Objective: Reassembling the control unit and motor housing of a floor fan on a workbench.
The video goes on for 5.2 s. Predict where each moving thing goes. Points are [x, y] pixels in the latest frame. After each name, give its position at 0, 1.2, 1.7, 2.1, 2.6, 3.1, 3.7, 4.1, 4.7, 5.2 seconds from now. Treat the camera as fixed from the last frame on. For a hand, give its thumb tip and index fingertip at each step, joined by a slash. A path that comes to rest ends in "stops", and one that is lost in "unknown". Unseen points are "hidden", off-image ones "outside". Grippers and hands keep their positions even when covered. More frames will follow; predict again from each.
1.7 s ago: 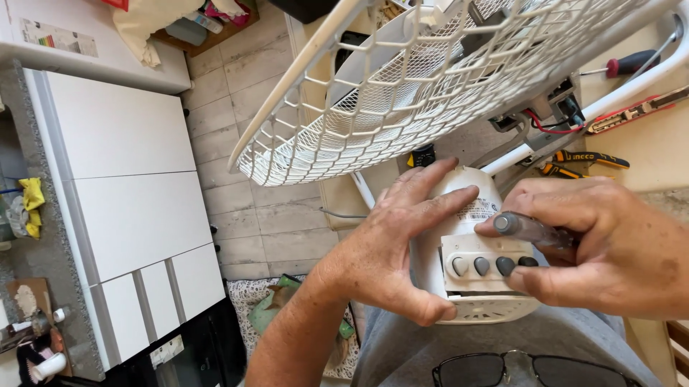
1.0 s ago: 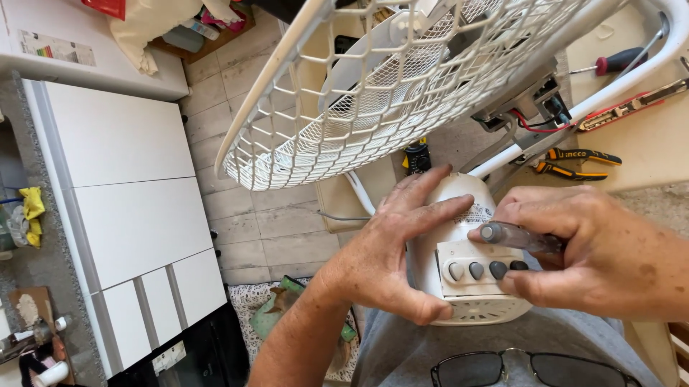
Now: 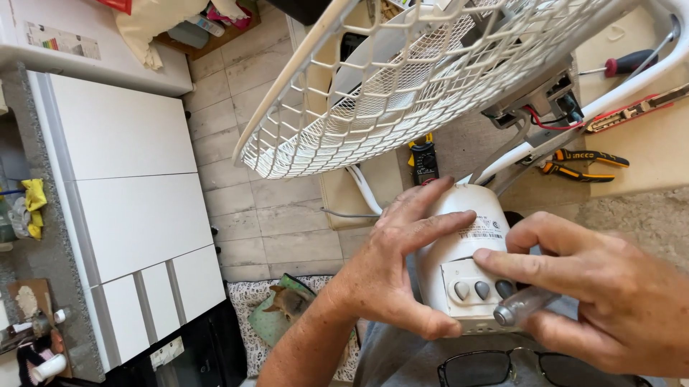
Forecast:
white fan motor housing with buttons: [465, 256] [490, 251] [491, 253] [485, 252] [477, 265] [484, 263] [490, 270] [479, 265] [490, 261] [483, 261]
screwdriver with translucent gray handle: [524, 304] [576, 226] [575, 225] [562, 241] [541, 253] [556, 238] [536, 246] [528, 245] [547, 255] [541, 253]
left hand: [454, 334]/[471, 218] [467, 286]/[478, 168] [464, 282]/[469, 164] [453, 307]/[454, 165] [446, 322]/[446, 178] [458, 336]/[449, 178] [454, 339]/[465, 184] [446, 328]/[455, 184] [453, 313]/[458, 177] [457, 316]/[455, 176]
right hand: [522, 316]/[480, 263] [541, 268]/[526, 210] [544, 266]/[504, 204] [560, 291]/[494, 205] [535, 306]/[492, 219] [553, 282]/[495, 216] [527, 289]/[484, 256] [513, 281]/[492, 265] [548, 300]/[494, 278] [541, 301]/[486, 270]

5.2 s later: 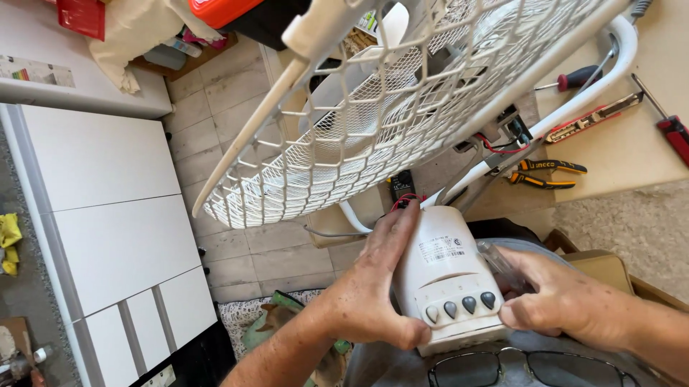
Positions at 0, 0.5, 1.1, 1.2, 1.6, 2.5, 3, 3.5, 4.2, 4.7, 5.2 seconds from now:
white fan motor housing with buttons: [447, 277] [460, 253] [458, 254] [459, 255] [457, 250] [451, 252] [442, 247] [445, 250] [434, 264] [438, 266] [440, 260]
screwdriver with translucent gray handle: [501, 266] [556, 301] [555, 272] [558, 265] [549, 266] [511, 290] [503, 303] [497, 224] [459, 225] [459, 228] [476, 216]
left hand: [423, 334]/[416, 196] [432, 300]/[417, 180] [455, 315]/[442, 258] [464, 322]/[444, 260] [450, 287]/[418, 255] [434, 285]/[421, 261] [435, 265]/[403, 177] [450, 289]/[403, 181] [439, 290]/[400, 195] [442, 297]/[402, 197] [447, 311]/[393, 193]
right hand: [500, 313]/[454, 283] [512, 309]/[495, 241] [510, 296]/[499, 240] [510, 294]/[499, 239] [499, 290]/[494, 220] [481, 291]/[472, 252] [474, 295]/[462, 265] [476, 282]/[471, 188] [459, 284]/[435, 195] [466, 290]/[443, 197] [469, 268]/[454, 185]

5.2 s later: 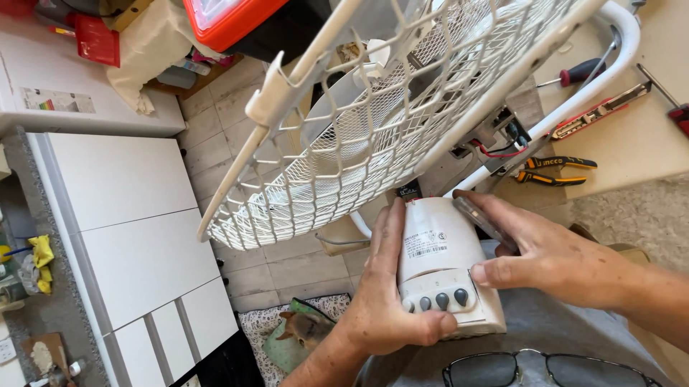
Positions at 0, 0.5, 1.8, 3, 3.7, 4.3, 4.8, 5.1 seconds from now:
white fan motor housing with buttons: [445, 267] [445, 270] [431, 264] [432, 295] [432, 292] [420, 278] [429, 279] [433, 272]
screwdriver with translucent gray handle: [479, 220] [472, 221] [464, 228] [443, 247] [444, 240] [461, 237] [463, 231] [480, 219]
left hand: [451, 318]/[396, 201] [451, 330]/[403, 207] [403, 308]/[409, 235] [420, 336]/[406, 247] [407, 324]/[409, 243] [374, 322]/[394, 222] [406, 354]/[384, 227] [398, 341]/[391, 227]
right hand: [473, 274]/[457, 190] [471, 289]/[440, 208] [444, 277]/[448, 197] [445, 313]/[415, 235] [445, 301]/[421, 228] [462, 312]/[429, 216] [454, 307]/[436, 208] [456, 298]/[456, 188]

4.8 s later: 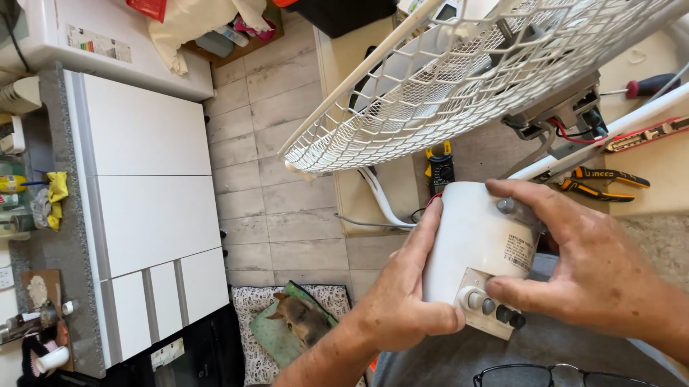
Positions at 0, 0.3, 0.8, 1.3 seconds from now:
white fan motor housing with buttons: [479, 254] [484, 247] [509, 230] [581, 230]
screwdriver with translucent gray handle: [519, 213] [540, 203] [617, 244] [659, 253]
left hand: [455, 318]/[438, 195] [453, 300]/[444, 198] [472, 284]/[473, 193] [612, 306]/[557, 186]
right hand: [496, 289]/[492, 187] [500, 280]/[517, 170] [573, 252]/[573, 220] [624, 262]/[613, 211]

